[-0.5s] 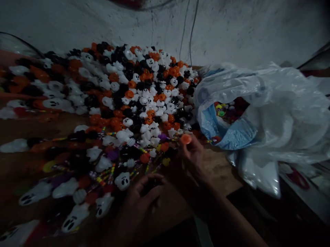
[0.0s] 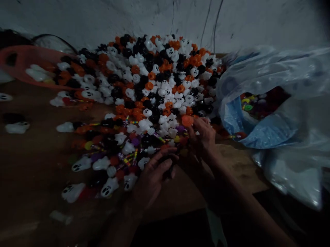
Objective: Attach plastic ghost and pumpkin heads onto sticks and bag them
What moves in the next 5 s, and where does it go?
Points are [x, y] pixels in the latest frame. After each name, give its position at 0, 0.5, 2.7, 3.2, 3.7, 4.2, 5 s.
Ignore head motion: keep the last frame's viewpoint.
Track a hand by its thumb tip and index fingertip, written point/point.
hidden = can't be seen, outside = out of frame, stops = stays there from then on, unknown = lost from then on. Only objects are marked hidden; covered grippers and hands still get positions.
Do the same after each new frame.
striped stick with orange ornament: [188, 121] [176, 160] hidden hidden hidden hidden hidden
orange pumpkin head: hidden hidden hidden hidden [146, 130] [139, 141] [149, 147]
striped stick with yellow ornament: hidden hidden hidden hidden [281, 95] [154, 143] [154, 149]
left hand: [171, 160]/[176, 152] [163, 152]/[169, 155] unknown
right hand: [189, 127]/[185, 123] [185, 164]/[178, 160] [226, 135]/[217, 132] unknown

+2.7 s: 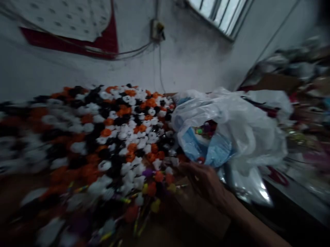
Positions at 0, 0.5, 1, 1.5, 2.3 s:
orange pumpkin head: hidden hidden [98, 209] [83, 238] [101, 238]
striped stick with yellow ornament: hidden hidden [215, 125] [109, 229] [112, 233]

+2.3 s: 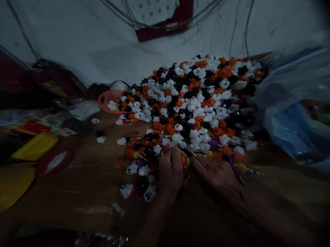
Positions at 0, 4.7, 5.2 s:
left hand: [177, 148]/[186, 160] [132, 115]/[127, 114] [124, 119]/[124, 120]

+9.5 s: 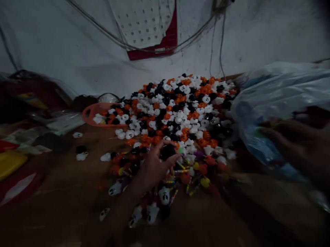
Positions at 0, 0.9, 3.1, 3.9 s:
black plastic head: [168, 152] [184, 165] hidden hidden
striped stick with green ornament: [261, 129] [193, 165] [142, 154] [142, 154]
white ghost head: hidden hidden [159, 155] [166, 165]
striped stick with red-orange ornament: hidden hidden [187, 158] [174, 167]
left hand: [178, 155]/[175, 149] [193, 175]/[184, 163] [157, 146]/[166, 153] [163, 155]/[170, 161]
right hand: [255, 131]/[251, 132] [200, 175]/[197, 168] [194, 164]/[192, 161] [174, 170]/[179, 168]

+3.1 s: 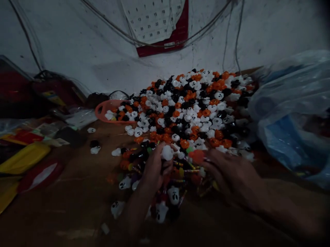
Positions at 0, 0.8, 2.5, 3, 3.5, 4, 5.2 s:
white ghost head: [167, 152] [175, 164] hidden hidden hidden hidden hidden
striped stick with red-orange ornament: [197, 157] [183, 166] hidden hidden hidden hidden hidden
white ghost head: hidden hidden hidden hidden [116, 151] [155, 175] hidden
striped stick with red ornament: hidden hidden hidden hidden [209, 150] [171, 160] [172, 159]
left hand: [166, 144]/[174, 151] [172, 153]/[179, 160] unknown
right hand: [206, 164]/[203, 160] [184, 169]/[188, 167] outside unknown

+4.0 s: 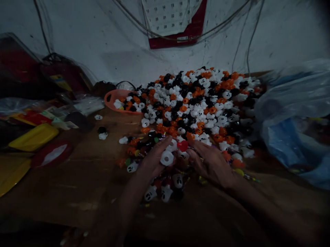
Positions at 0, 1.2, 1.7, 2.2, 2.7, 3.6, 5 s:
white ghost head: hidden hidden hidden [146, 140] [169, 140] [178, 151] hidden
striped stick with dark ornament: hidden hidden hidden hidden [188, 142] [184, 153] hidden
right hand: [190, 152]/[186, 148] [199, 159]/[199, 154] unknown

